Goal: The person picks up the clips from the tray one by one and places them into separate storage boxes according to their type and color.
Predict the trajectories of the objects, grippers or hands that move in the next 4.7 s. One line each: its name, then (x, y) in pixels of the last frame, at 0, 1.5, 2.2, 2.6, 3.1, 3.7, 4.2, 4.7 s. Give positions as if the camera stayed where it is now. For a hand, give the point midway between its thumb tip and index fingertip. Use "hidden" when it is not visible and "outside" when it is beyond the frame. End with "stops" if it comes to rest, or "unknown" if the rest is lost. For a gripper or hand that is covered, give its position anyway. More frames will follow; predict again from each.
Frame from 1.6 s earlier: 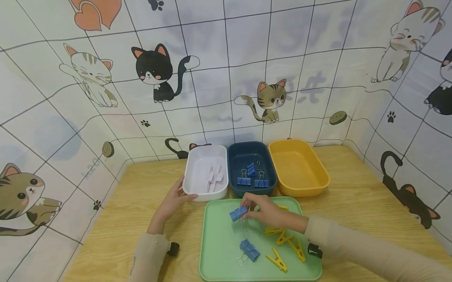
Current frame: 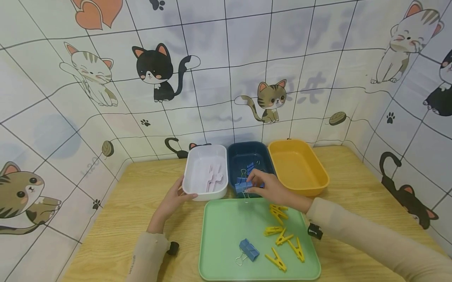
blue binder clip: (244, 187) (248, 170) (250, 163) (249, 159) stops
right hand: (250, 188) (255, 171) (257, 164) (256, 160) (256, 156) stops

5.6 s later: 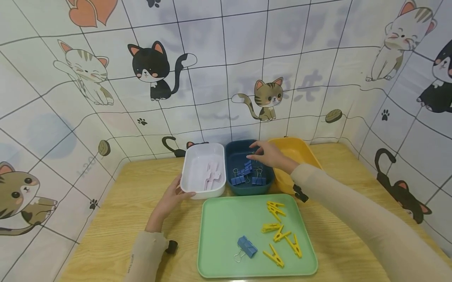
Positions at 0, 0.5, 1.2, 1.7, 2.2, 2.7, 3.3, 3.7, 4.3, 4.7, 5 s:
right hand: (252, 152) (252, 157) (250, 168) (249, 184) (247, 198) (246, 212) (247, 235) (248, 244) (248, 249) (247, 245) (246, 241)

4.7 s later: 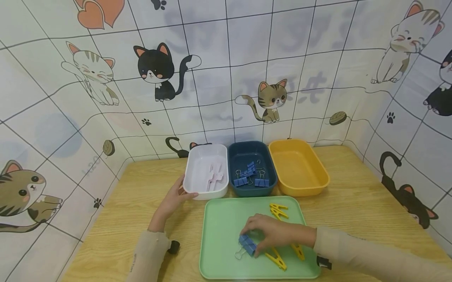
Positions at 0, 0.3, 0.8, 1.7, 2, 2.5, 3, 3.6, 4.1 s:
blue binder clip: (248, 245) (247, 241) (246, 234) (246, 215) (247, 207) (248, 200) (249, 195) (251, 186) (252, 179)
right hand: (250, 247) (249, 242) (248, 235) (249, 217) (250, 209) (251, 202) (252, 196) (255, 188) (257, 180)

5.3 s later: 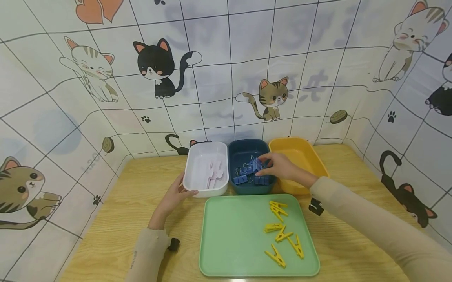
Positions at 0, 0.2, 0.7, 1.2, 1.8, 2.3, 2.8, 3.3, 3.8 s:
blue binder clip: (256, 166) (257, 164) (256, 161) (257, 158) (252, 178) stops
right hand: (260, 167) (260, 166) (259, 162) (260, 160) (258, 157) (261, 162) (264, 167) (270, 174) (276, 185)

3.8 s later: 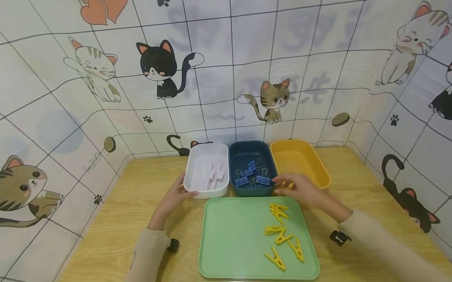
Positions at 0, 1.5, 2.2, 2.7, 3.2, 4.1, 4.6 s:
yellow clothespin: (279, 207) (279, 207) (279, 208) (280, 208) (283, 201) (293, 182) (298, 174)
right hand: (277, 187) (287, 207) (287, 210) (289, 209) (292, 201) (302, 183) (307, 175)

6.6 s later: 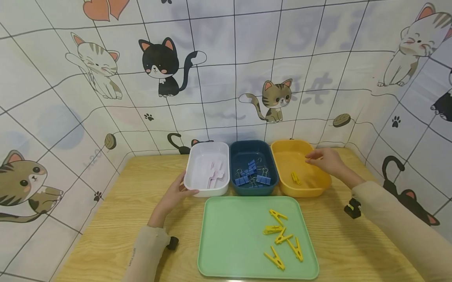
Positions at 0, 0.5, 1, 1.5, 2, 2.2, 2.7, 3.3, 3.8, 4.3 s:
right hand: (309, 159) (307, 165) (303, 175) (297, 185) (292, 193) (291, 196) (283, 202) (282, 211) (282, 216) (284, 220)

